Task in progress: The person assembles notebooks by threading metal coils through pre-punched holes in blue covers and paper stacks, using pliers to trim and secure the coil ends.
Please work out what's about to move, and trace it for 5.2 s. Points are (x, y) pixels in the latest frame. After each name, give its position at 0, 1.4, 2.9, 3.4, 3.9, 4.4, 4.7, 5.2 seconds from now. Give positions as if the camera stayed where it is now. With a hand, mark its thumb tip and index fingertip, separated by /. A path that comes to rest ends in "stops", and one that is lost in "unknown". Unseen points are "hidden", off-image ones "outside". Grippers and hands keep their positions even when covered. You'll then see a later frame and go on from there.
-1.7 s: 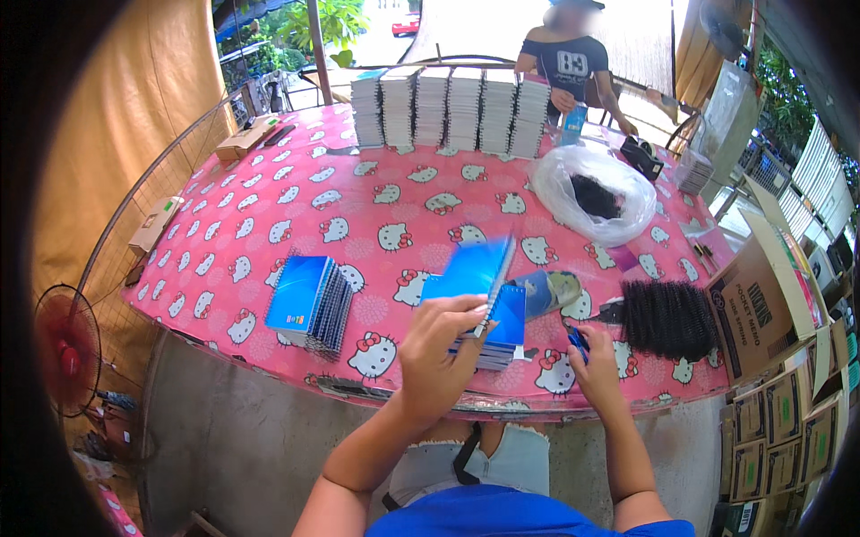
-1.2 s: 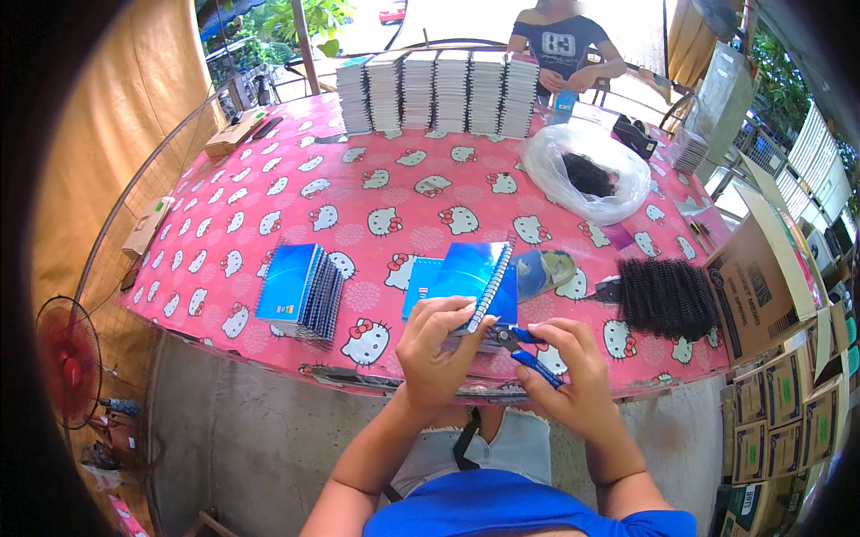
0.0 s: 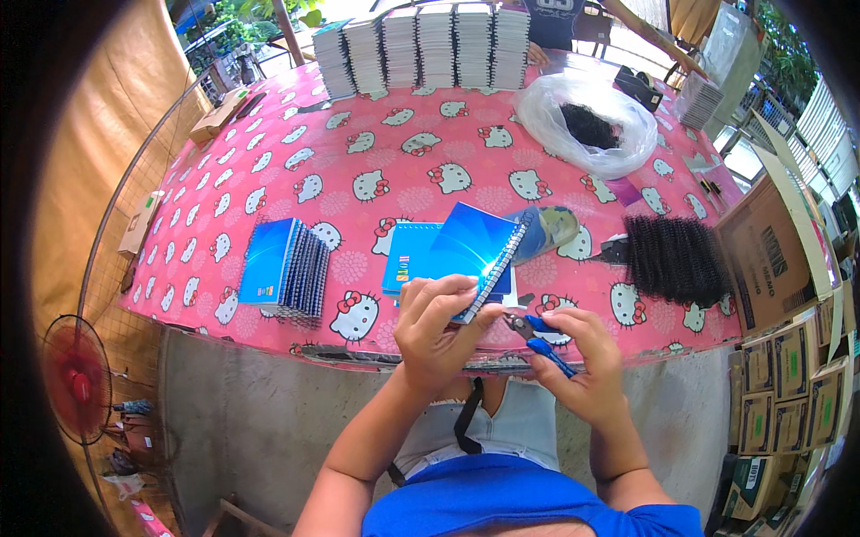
blue spiral notebook: (472, 258) (268, 263) stops
blue spiral notebook: (419, 258) (419, 258) (477, 245) (472, 259) (469, 252) (462, 257) (481, 243) (476, 249)
blue-handled pliers: (537, 338) (573, 306) stops
blue and grey slipper: (546, 230) (546, 230) (546, 230) (546, 230) (546, 230) (546, 230) (543, 227) (613, 190)
black spiral coil: hidden hidden hidden (555, 253) (553, 248) (520, 253) (499, 225) (487, 231)
left hand: (496, 307)/(469, 303) (284, 232)/(286, 214) (487, 244)/(478, 221) (484, 262)/(476, 239) (493, 253)/(479, 236) (491, 261)/(479, 244) (488, 247)/(473, 220) (491, 250)/(469, 223)
right hand: (534, 360)/(550, 316) (595, 287)/(608, 267) (521, 310)/(530, 217) (534, 264)/(534, 238) (520, 263)/(530, 231) (534, 223)/(534, 212) (554, 250)/(551, 219) (566, 210)/(559, 175)

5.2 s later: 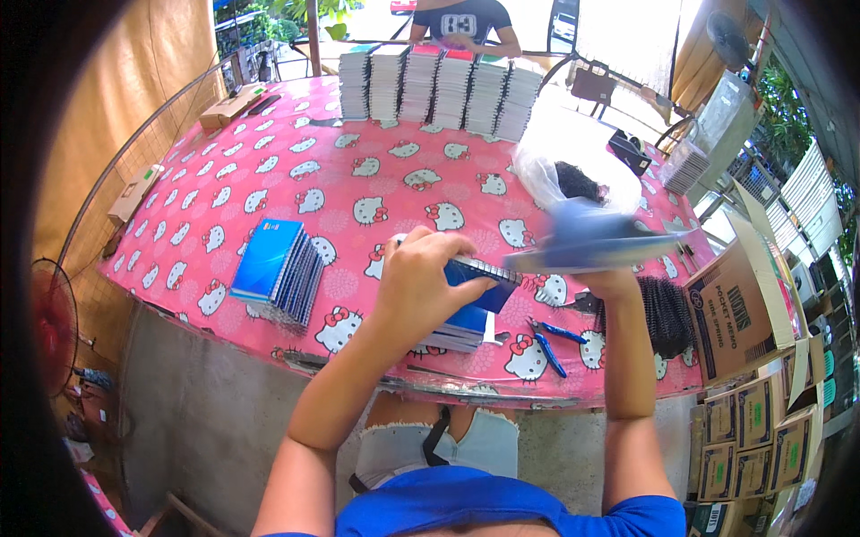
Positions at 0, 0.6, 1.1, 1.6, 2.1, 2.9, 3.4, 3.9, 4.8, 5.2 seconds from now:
blue spiral notebook: (466, 281) (463, 284) (433, 250) (442, 288) (442, 295) (262, 255) stops
blue-handled pliers: (550, 340) (550, 340) (550, 340) (494, 360) (484, 365) (549, 339) stops
blue and grey slipper: (594, 242) (515, 216) (535, 286) stops
black spiral coil: (481, 266) (463, 265) (444, 229) (469, 294) (471, 304) hidden hidden hidden hidden hidden
left hand: (482, 282)/(467, 257) (417, 268)/(409, 240) (422, 277)/(414, 256) (453, 340)/(449, 324) (449, 342)/(448, 331) (197, 263)/(207, 262) (185, 316)/(191, 320) (199, 350)/(204, 355) (218, 363)/(218, 366) (229, 374)/(229, 378)
right hand: (550, 256)/(548, 224) (504, 242)/(502, 212) (547, 321)/(567, 291) (498, 388)/(513, 343) (499, 378)/(488, 361) (560, 416)/(565, 407) (495, 405)/(496, 387) (493, 402)/(495, 390) (502, 381)/(501, 378) (499, 382)/(493, 383)

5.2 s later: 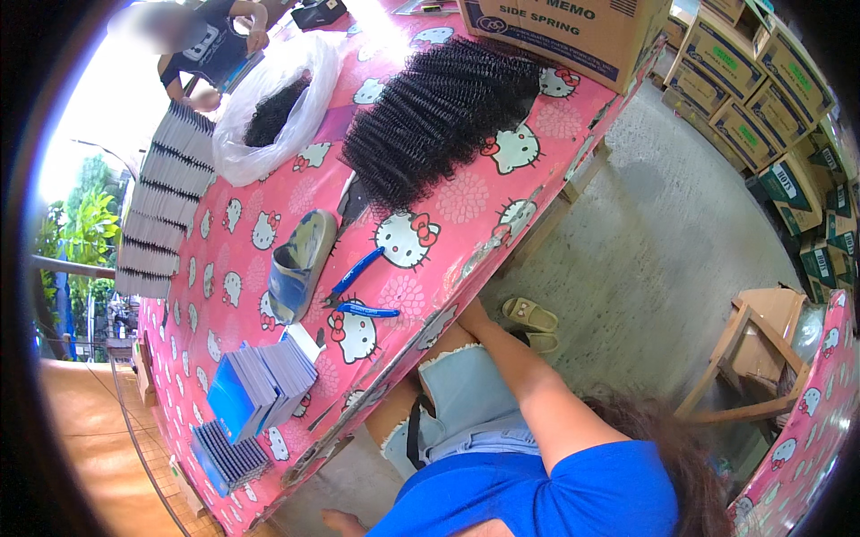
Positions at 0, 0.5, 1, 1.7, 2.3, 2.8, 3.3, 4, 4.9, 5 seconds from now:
left hand: (320, 504)/(326, 503) (329, 493)/(334, 493) (337, 487)/(342, 489) (357, 479)/(358, 482) (379, 439)/(388, 436) (240, 521)/(237, 506) (226, 485)/(223, 474) (219, 484)/(224, 472) (241, 351)/(236, 338) (241, 354)/(237, 344)
right hand: (448, 300)/(449, 300) (452, 303)/(452, 303) (454, 310)/(456, 303) (458, 314)/(458, 307) (489, 311)/(494, 324) (352, 469)/(360, 463) (193, 386)/(197, 386) (188, 407)/(196, 408) (424, 82)/(439, 68) (424, 76)/(437, 65)

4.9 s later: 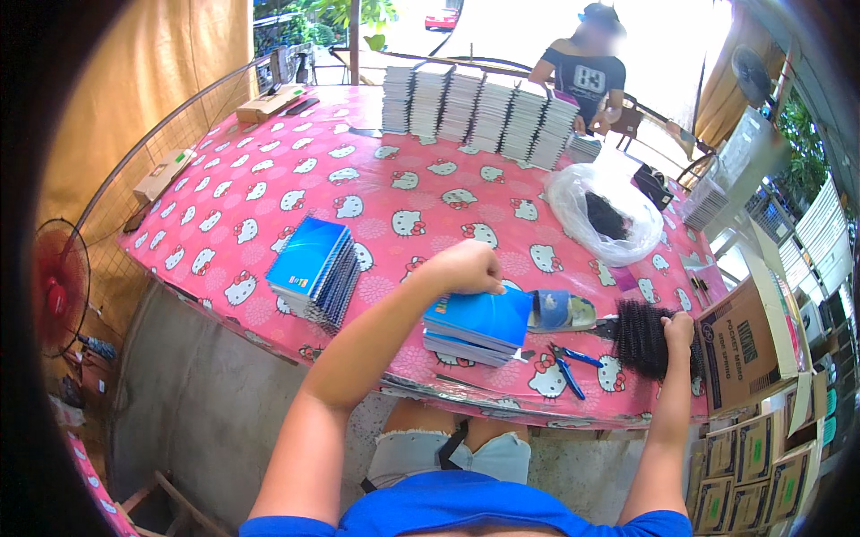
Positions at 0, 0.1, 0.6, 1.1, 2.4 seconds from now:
blue unbound notebook: (480, 310) (480, 309) (528, 298) (519, 300) (492, 306)
left hand: (498, 289)/(493, 274) (495, 289)/(490, 278) (515, 291)/(514, 272) (526, 297)/(520, 286) (526, 304)/(520, 277)
right hand: (664, 316)/(675, 320) (668, 315)/(676, 318) (665, 308)/(668, 295) (562, 305)/(564, 284) (576, 312)/(587, 290)

